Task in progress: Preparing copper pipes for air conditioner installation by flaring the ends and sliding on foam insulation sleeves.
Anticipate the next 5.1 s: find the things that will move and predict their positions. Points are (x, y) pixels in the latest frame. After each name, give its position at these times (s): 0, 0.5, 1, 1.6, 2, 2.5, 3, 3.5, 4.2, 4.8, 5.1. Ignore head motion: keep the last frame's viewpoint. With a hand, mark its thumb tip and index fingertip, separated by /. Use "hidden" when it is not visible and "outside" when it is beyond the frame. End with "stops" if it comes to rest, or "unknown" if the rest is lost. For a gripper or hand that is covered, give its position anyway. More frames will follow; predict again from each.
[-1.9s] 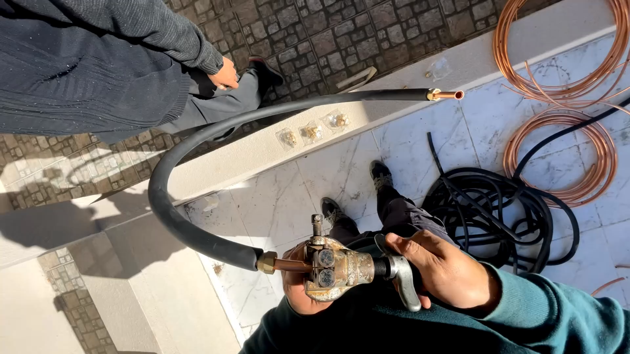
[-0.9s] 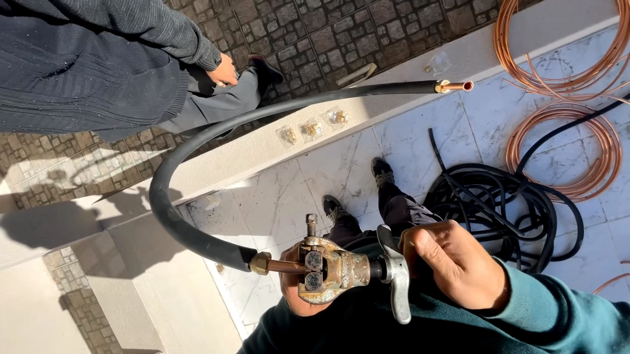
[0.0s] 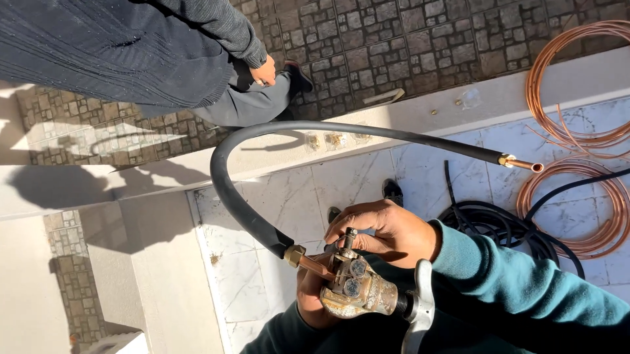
metal flaring tool: (366, 289) (360, 289) (341, 293) (338, 287) (338, 251) (330, 235) (336, 214) (301, 249) (294, 269) (281, 275) (290, 257)
copper pipe with black foam sleeve: (242, 134) (223, 136) (242, 128) (218, 147) (204, 180) (205, 194) (204, 190) (183, 202) (194, 207) (228, 204) (244, 208)
left hand: (326, 264)/(346, 259) (318, 264)/(344, 259) (330, 279)/(319, 262) (331, 282)/(322, 258) (320, 270)/(323, 234) (315, 249)/(318, 223) (305, 240)/(308, 224) (284, 261)/(295, 241) (280, 277)/(297, 247) (296, 276)/(300, 247) (309, 260)/(293, 246)
right hand: (347, 246)/(331, 241) (389, 251)/(396, 250) (374, 218)/(369, 259) (411, 190)/(354, 243) (369, 200)/(349, 221) (330, 202)/(315, 206) (354, 195)/(360, 200) (320, 235)/(321, 224) (265, 210)/(291, 243) (270, 271)/(261, 246) (271, 249)/(271, 237)

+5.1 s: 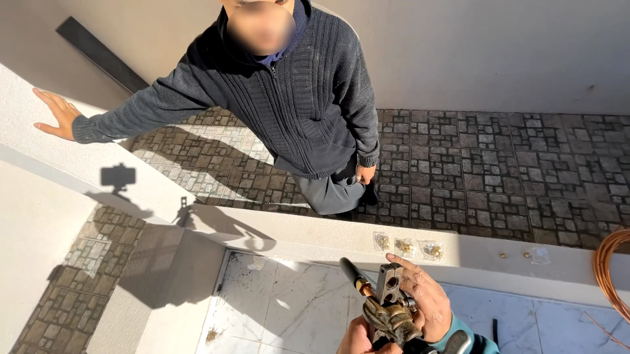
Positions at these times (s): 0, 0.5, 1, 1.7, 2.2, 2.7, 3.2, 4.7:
metal flaring tool: (394, 319) (392, 315) (405, 331) outside outside outside outside (439, 314)
copper pipe with black foam sleeve: (345, 263) (341, 263) (318, 254) (327, 255) (315, 241) (337, 221) (321, 208) (304, 242)
left hand: (397, 337)/(379, 318) (405, 329)/(398, 308) (398, 342)/(403, 322) outside/(382, 343) outside outside/(412, 328) outside/(427, 318) (461, 338)/(442, 308)
right hand: (405, 291)/(399, 283) (416, 288)/(395, 298) (409, 302)/(399, 307) (400, 312)/(389, 337) (442, 336)/(459, 297) outside (496, 338)/(494, 353) (498, 350)/(493, 306)

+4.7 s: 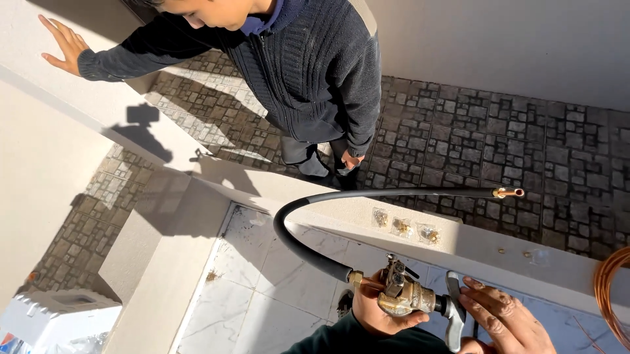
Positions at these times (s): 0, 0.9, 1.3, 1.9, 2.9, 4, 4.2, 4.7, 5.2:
metal flaring tool: (409, 296) (412, 290) (386, 296) (375, 299) (426, 257) (418, 279) (417, 313) (414, 303) (413, 279)
copper pipe with black foam sleeve: (289, 207) (290, 234) (263, 226) (289, 224) (316, 270) (328, 273) (306, 272) (343, 282) (326, 279)
left hand: (425, 322)/(414, 291) (432, 317)/(420, 294) (407, 324)/(398, 297) (387, 313)/(380, 296) (435, 268)/(429, 269) (432, 290)/(430, 298) (431, 332)/(423, 322) (417, 316)/(412, 329) (421, 296)/(403, 332)
right hand: (458, 339)/(463, 298) (462, 302)/(472, 268) outside/(436, 300) (391, 328)/(421, 284) (464, 285)/(479, 250) (475, 277)/(470, 294) (487, 330)/(493, 324) outside/(494, 331) outside/(480, 296)

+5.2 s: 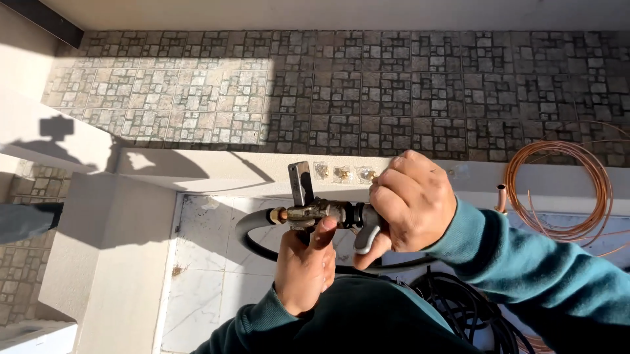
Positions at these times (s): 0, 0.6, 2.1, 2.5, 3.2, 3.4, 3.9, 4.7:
metal flaring tool: (321, 212) (346, 223) (373, 204) (376, 203) (382, 205) (373, 218) (358, 213) (354, 217)
copper pipe with black foam sleeve: (242, 234) (257, 200) (263, 201) (260, 216) (271, 220) (257, 219) (244, 227) (260, 232)
left hand: (334, 226)/(326, 263) (354, 241)/(342, 258) (375, 210)/(365, 232) (385, 210)/(374, 219) (383, 209)/(379, 226) (377, 228)/(374, 231) (364, 226)/(362, 242) (365, 227)/(363, 244)
right hand: (355, 267)/(374, 211) (413, 232)/(407, 221) (417, 253)/(426, 207) (437, 230)/(452, 179) (428, 193)/(423, 210) (435, 235)/(447, 208) (408, 234)/(415, 219) (397, 211)/(407, 223)

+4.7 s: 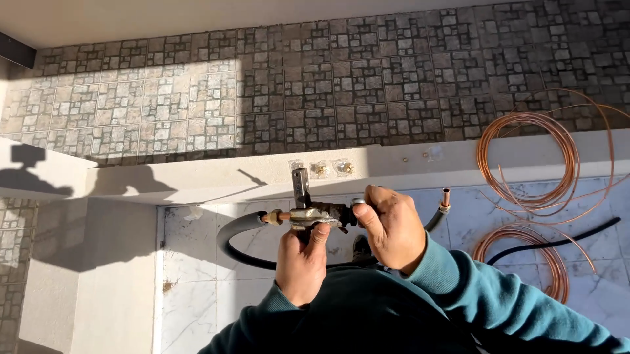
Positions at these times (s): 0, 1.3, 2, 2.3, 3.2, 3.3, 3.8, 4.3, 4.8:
metal flaring tool: (319, 215) (341, 205) (317, 168) (301, 186) (350, 206) (335, 209) (319, 196) (312, 212) (308, 192)
copper pipe with black foam sleeve: (223, 243) (176, 140) (193, 184) (154, 207) (112, 200) (108, 207) (173, 201) (139, 200) (197, 182)
left hand: (331, 224)/(333, 241) (347, 206)/(336, 190) (316, 182)/(316, 175) (303, 193)/(301, 186) (340, 214)/(337, 202) (337, 217)/(340, 206) (323, 205)/(324, 197) (319, 223)/(323, 212) (319, 198)/(318, 190)
right hand: (359, 206)/(373, 216) (404, 173)/(384, 204) (358, 129)/(359, 166) (348, 202)/(365, 143) (383, 196)/(391, 166) (368, 250)/(391, 166) (371, 161)/(367, 199) (352, 255)/(363, 180) (366, 185)/(341, 182)

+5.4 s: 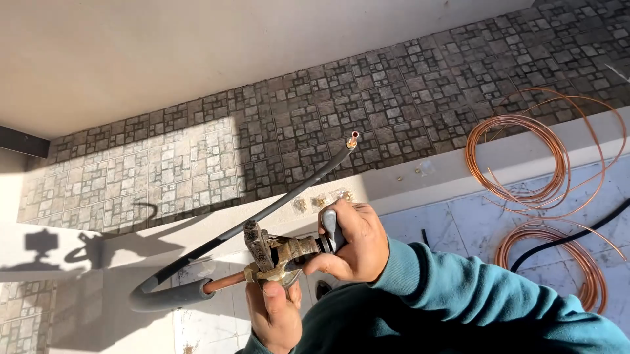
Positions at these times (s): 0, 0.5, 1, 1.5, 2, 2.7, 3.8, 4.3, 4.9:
metal flaring tool: (281, 257) (288, 268) (297, 268) (280, 267) (282, 265) (279, 255) (298, 278) (295, 292) (300, 276)
copper pipe with black foam sleeve: (148, 286) (204, 276) (187, 265) (176, 271) (180, 258) (187, 265) (176, 260) (153, 271) (182, 281)
left hand: (282, 288)/(295, 272) (245, 277)/(287, 294) (286, 274)/(289, 268) (274, 275)/(285, 283) (269, 275)/(279, 286) (273, 264)/(281, 288) (297, 295)/(288, 278) (297, 308)/(289, 287) (296, 285)/(301, 282)
right hand: (309, 251)/(327, 223) (340, 261)/(325, 213) (332, 301)/(323, 240) (320, 269)/(316, 251) (332, 283)/(317, 262) (338, 260)/(335, 245) (335, 313)/(334, 301) (338, 311)/(336, 273) (352, 277)/(333, 243)

